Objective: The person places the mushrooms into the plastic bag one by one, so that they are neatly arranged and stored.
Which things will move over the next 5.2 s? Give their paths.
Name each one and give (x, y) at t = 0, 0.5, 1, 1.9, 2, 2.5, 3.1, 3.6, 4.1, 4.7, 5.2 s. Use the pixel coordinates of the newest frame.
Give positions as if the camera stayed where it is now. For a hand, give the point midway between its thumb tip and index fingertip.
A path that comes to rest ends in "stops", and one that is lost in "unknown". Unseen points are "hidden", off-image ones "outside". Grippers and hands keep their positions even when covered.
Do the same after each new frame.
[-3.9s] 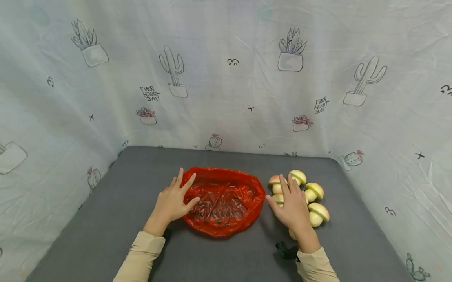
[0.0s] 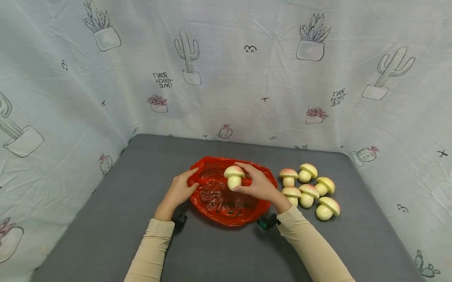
cream toy mushroom with pink cap: (234, 177) (218, 176) (211, 176) (209, 178) stops
right hand: (232, 176) (214, 175) (206, 176) (205, 176) (205, 177) (209, 176) (229, 175) (287, 182) (338, 198) (329, 207) (329, 208)

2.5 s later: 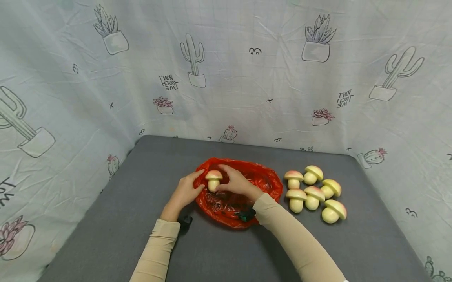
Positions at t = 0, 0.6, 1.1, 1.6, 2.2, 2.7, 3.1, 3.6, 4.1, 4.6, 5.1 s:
cream toy mushroom with pale pink cap: (333, 211) (333, 211) (333, 211) (333, 211) (333, 211) (334, 211) (335, 213) (338, 212) (340, 207) (322, 198) (293, 191)
right hand: (214, 177) (234, 176) (292, 184) (344, 201) (335, 210) (335, 211) (337, 212) (340, 211) (343, 206) (324, 197) (295, 189)

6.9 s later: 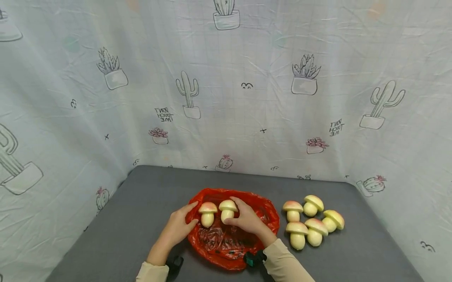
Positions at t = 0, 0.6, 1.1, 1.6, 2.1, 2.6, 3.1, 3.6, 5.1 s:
right hand: (224, 209) (222, 211) (223, 212) (226, 210) (239, 210) (277, 214) (306, 218) (312, 224) (314, 232)

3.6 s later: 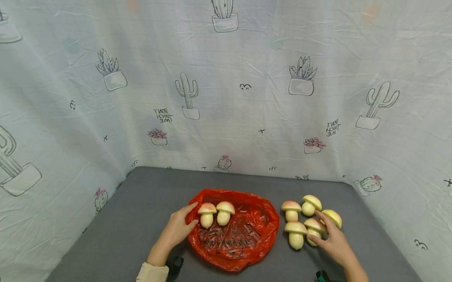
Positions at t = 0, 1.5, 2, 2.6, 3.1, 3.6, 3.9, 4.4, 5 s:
cream toy mushroom with pink cap: (314, 231) (318, 234) (319, 227) (308, 222) (290, 222) (269, 220) (260, 216) (250, 212) (245, 214)
right hand: (310, 223) (313, 231) (316, 225) (306, 218) (288, 218) (266, 216) (257, 213) (246, 210) (241, 213)

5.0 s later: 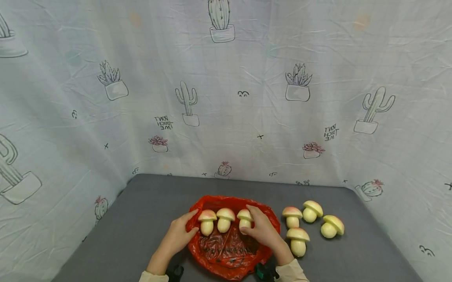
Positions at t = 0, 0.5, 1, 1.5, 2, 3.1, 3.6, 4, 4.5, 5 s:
right hand: (241, 218) (239, 218) (239, 218) (241, 217) (250, 212) (293, 204) (323, 209) (335, 214) (335, 220) (331, 221)

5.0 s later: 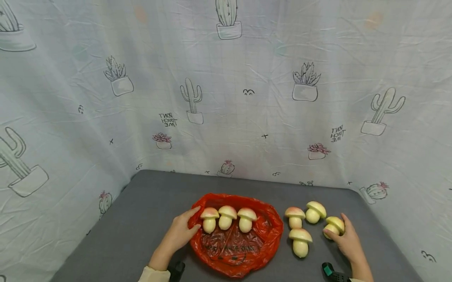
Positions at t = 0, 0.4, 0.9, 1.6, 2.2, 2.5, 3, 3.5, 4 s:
cream toy mushroom with yellowish cap: (333, 227) (335, 229) (336, 224) (321, 211) (285, 213) (272, 217) (264, 219) stops
right hand: (335, 223) (336, 225) (337, 219) (319, 207) (282, 210) (269, 214) (259, 216) (261, 218) (260, 220)

